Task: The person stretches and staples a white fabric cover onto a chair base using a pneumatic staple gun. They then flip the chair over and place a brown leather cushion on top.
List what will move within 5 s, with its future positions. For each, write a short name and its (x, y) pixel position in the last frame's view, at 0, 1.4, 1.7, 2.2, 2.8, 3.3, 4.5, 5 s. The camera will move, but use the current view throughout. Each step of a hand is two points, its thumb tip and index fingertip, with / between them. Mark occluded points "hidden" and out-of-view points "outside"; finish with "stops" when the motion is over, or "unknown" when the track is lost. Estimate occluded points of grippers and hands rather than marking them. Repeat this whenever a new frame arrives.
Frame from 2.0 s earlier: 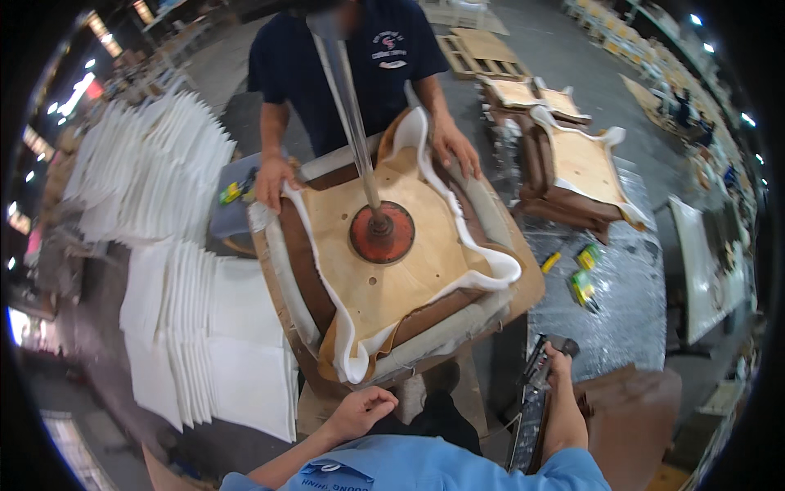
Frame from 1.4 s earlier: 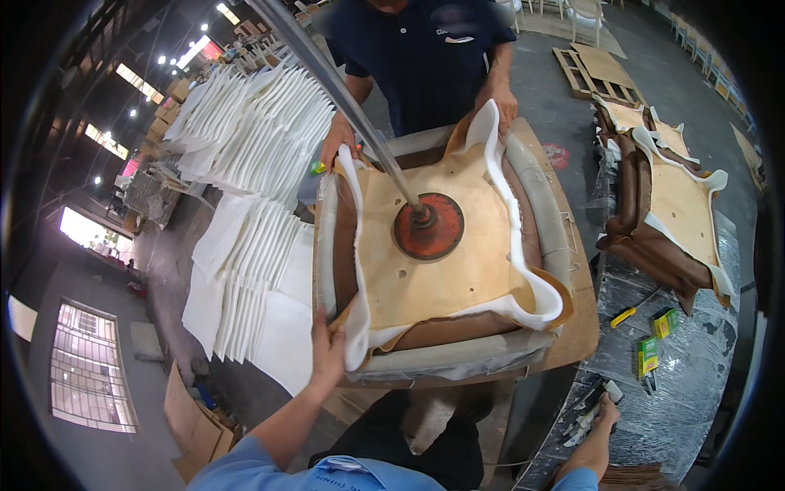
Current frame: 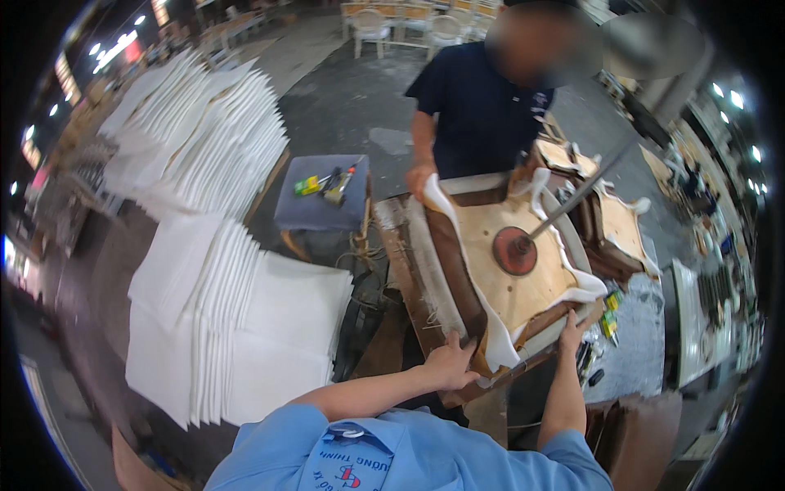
padded grey seat mold with yellow center: (497, 276) (477, 290) (479, 282) (478, 272) (485, 263) stops
plywood chair seat with brown leather and white padding: (509, 264) (625, 233) stops
left hand: (475, 377)/(473, 338) (445, 368)/(449, 338) (447, 365)/(454, 334) (453, 363)/(460, 340) (450, 326)/(453, 314) (451, 330)/(454, 318) (482, 354)/(488, 331) (488, 350)/(491, 328)
right hand: (572, 305)/(584, 306) (532, 327)/(557, 331) (534, 323)/(560, 327) (540, 317)/(565, 318) (536, 320)/(562, 322) (533, 318)/(560, 319) (535, 332)/(557, 317) (556, 352)/(570, 345)

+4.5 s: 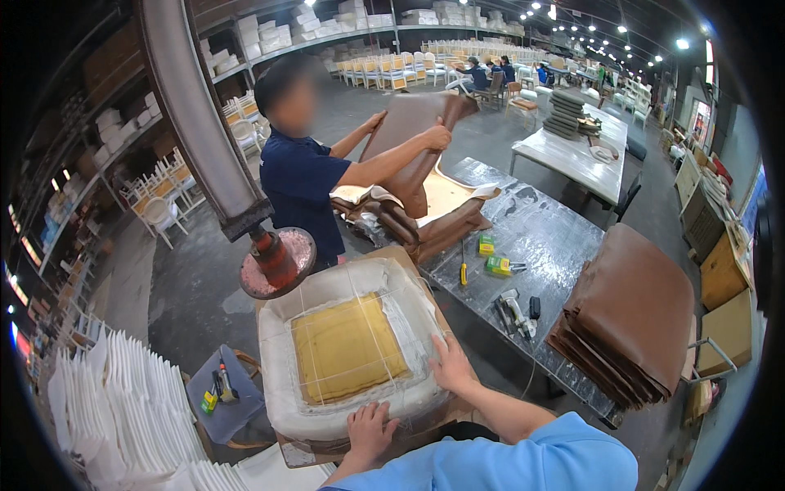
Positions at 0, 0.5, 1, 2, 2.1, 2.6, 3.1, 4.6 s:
brown leather sheet with tan backing: (634, 303) (634, 303) (634, 303) (629, 297) (635, 295) (632, 295) (638, 294) (611, 303)
left hand: (399, 420)/(387, 402) (399, 415)/(386, 398) (396, 418)/(381, 398) (389, 412)/(374, 390) (391, 410)/(378, 388) (402, 415)/(386, 396) (409, 410)/(392, 393) (420, 407)/(405, 386)
right hand: (427, 361)/(433, 333) (457, 357)/(465, 338) (621, 349)/(615, 355) (613, 353)/(619, 358) (602, 333)/(609, 334) (580, 313)/(590, 306) (605, 304)/(603, 305) (668, 197)/(666, 195)

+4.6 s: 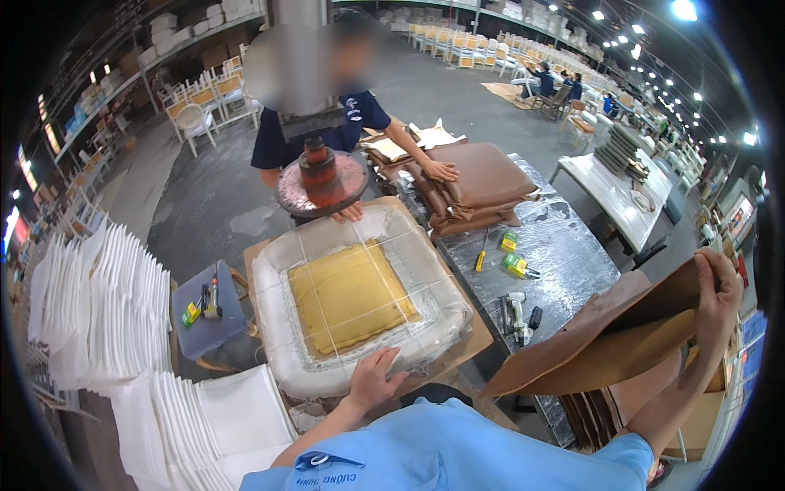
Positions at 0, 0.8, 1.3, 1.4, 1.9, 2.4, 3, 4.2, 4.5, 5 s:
brown leather sheet with tan backing: (619, 338) (559, 337) (578, 334) (586, 339) (580, 324) (568, 330) (359, 320) (355, 302) stops
left hand: (408, 374)/(400, 349) (470, 409)/(474, 356) (460, 386)/(470, 353) (452, 394)/(466, 362) (443, 410)/(461, 353) (366, 369)/(375, 359) (232, 316)/(233, 324) (285, 380)/(282, 384) (304, 399)/(303, 399) (291, 392)/(294, 391)
right hand: (705, 260)/(703, 257) (639, 239)/(638, 239) (698, 242)/(692, 236) (709, 239)/(703, 231) (685, 194)/(674, 190) (707, 207)/(701, 213) (431, 192)/(435, 195) (451, 249)/(458, 241) (460, 282)/(463, 283) (460, 285)/(461, 290)

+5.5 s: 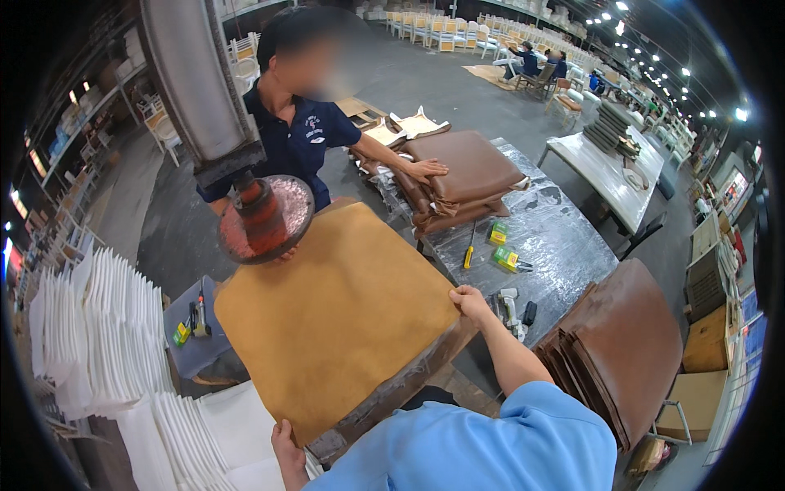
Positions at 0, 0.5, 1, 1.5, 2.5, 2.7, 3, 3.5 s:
left hand: (282, 413)/(287, 413) (280, 419)/(291, 415) (290, 423)/(294, 416) stops
right hand: (446, 288)/(449, 294) (452, 294)/(451, 297) (455, 304)/(451, 307) (462, 307)/(455, 310) stops

